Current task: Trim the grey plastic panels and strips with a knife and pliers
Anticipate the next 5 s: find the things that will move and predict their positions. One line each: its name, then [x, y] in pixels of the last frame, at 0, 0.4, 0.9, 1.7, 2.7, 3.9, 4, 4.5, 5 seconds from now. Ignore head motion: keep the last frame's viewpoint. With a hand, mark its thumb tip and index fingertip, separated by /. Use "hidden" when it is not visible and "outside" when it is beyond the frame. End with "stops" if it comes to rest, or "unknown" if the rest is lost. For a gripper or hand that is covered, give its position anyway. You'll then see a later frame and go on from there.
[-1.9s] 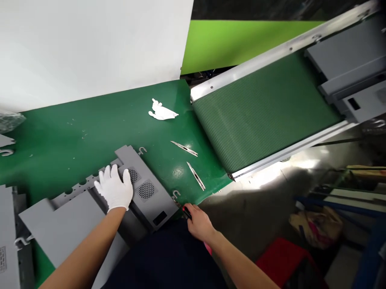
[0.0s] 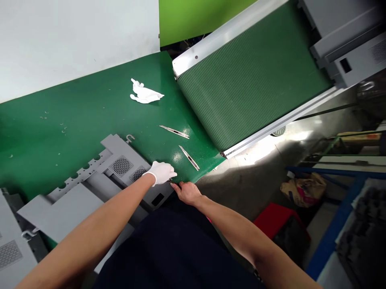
grey plastic panel with vents: [96, 207] [96, 207] [96, 207] [96, 207] [101, 200] [103, 202] [103, 201] [103, 202] [105, 203]
red and black cutting pliers: [177, 185] [177, 184] [176, 184] [171, 169] [139, 153] [136, 151] stops
left hand: [174, 174]/[172, 177] [176, 174]/[170, 178] [177, 174]/[169, 178] [123, 123]/[123, 126] [138, 138]/[129, 143] stops
right hand: [172, 185]/[179, 189] [172, 184]/[179, 187] [171, 184]/[179, 188] [172, 168]/[173, 181] [133, 150]/[144, 159] [129, 147]/[141, 157] stops

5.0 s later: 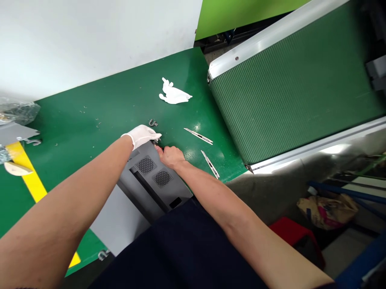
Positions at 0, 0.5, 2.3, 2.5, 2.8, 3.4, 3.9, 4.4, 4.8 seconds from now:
grey plastic panel with vents: [131, 201] [131, 202] hidden hidden hidden [99, 194] stops
red and black cutting pliers: [160, 148] [159, 148] [202, 183] [193, 179] [189, 179] [189, 186] [179, 181] [164, 172] [160, 171]
small grey plastic hook: [157, 140] [156, 141] [145, 121] stops
small grey plastic hook: [103, 255] [101, 256] hidden hidden hidden [115, 133] stops
right hand: [153, 147]/[164, 155] [154, 146]/[163, 154] [203, 166]/[198, 180] [194, 163]/[189, 177] [186, 164]/[185, 179] [183, 195]/[182, 188] [175, 189]/[176, 187] [159, 174]/[168, 176] [155, 173]/[165, 175]

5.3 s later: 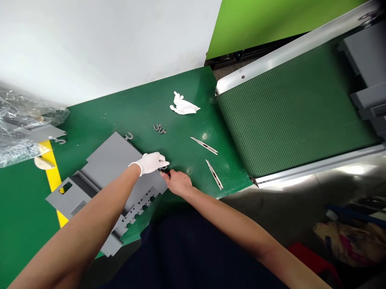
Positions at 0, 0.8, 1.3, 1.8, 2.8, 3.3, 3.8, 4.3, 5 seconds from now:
grey plastic panel with vents: [109, 190] [109, 190] [109, 190] [109, 190] [111, 198] [116, 213] [117, 216] [114, 220] [111, 223]
red and black cutting pliers: [166, 172] [167, 171] [167, 173] [167, 171] [182, 176] [184, 182] [177, 189] [154, 175] [152, 169]
small grey plastic hook: [165, 166] [166, 165] [165, 165] [167, 164] [155, 115] stops
small grey plastic hook: [129, 136] [129, 136] [129, 136] [129, 136] [127, 139] [148, 154] [146, 157] [149, 160] [150, 159]
left hand: [169, 163]/[163, 168] [170, 161]/[164, 165] [169, 162]/[163, 166] [170, 161]/[164, 166] [130, 134]/[119, 137] [151, 149]/[139, 149] [148, 153]/[146, 154] [154, 156]/[148, 161] [156, 154]/[151, 158]
right hand: [161, 172]/[170, 177] [162, 171]/[173, 177] [161, 170]/[173, 176] [161, 170]/[174, 176] [180, 178]/[176, 176] [192, 182]/[177, 178] [172, 191]/[173, 189] [149, 176]/[160, 177] [147, 169]/[155, 175]

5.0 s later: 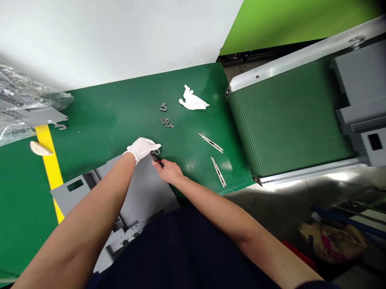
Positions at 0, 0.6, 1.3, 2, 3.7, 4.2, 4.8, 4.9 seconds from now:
grey plastic panel with vents: [116, 212] [116, 212] [116, 212] [116, 212] [134, 232] [112, 252] [110, 262] [110, 263]
red and black cutting pliers: [159, 162] [158, 162] [156, 163] [167, 159] [190, 175] stops
silver utility knife: [219, 173] [219, 173] [219, 173] [219, 173] [222, 168] [102, 194] [37, 161] [37, 161]
left hand: [163, 147]/[157, 151] [160, 147]/[155, 151] [162, 150]/[154, 153] [156, 147]/[154, 149] [25, 107]/[67, 133] outside/[35, 133] outside/[33, 141] outside/[33, 141]
right hand: [152, 162]/[159, 168] [151, 160]/[157, 166] [150, 161]/[160, 167] [164, 154]/[170, 164] [214, 159]/[213, 161] [38, 170]/[114, 178] [22, 153]/[98, 158] [23, 153]/[100, 156]

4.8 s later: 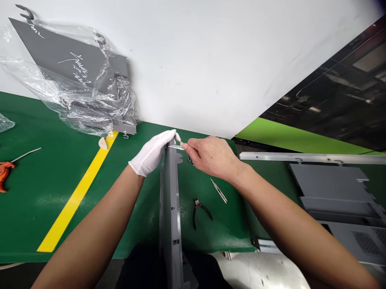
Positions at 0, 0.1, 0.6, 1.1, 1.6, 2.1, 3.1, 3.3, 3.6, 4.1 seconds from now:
silver utility knife: [186, 149] [186, 150] [186, 150] [185, 151] [186, 152] [186, 153] [186, 155] [186, 158] [194, 151] [216, 172]
left hand: [175, 132]/[180, 143] [176, 132]/[180, 143] [175, 132]/[180, 142] [175, 132]/[179, 142] [176, 132]/[179, 143] [177, 132]/[180, 143] [178, 132]/[181, 143] [177, 132]/[179, 142] [175, 132]/[178, 143] [177, 157]/[172, 130]
right hand: [184, 145]/[194, 158] [185, 146]/[195, 157] [186, 147]/[196, 157] [185, 149]/[196, 157] [185, 150]/[197, 159] [186, 152]/[197, 159] [187, 153]/[198, 160] [186, 157]/[197, 164] [195, 148]/[201, 164] [214, 157]/[209, 172]

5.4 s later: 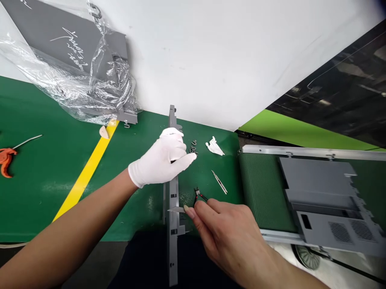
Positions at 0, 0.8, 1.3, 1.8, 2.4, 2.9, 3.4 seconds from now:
silver utility knife: [185, 210] [185, 211] [185, 213] [186, 218] stops
right hand: [193, 212]/[204, 227] [193, 220]/[201, 225] [194, 222]/[201, 226] [195, 228]/[200, 230] [195, 229]/[201, 230] [196, 229]/[201, 227] [196, 232]/[201, 232]

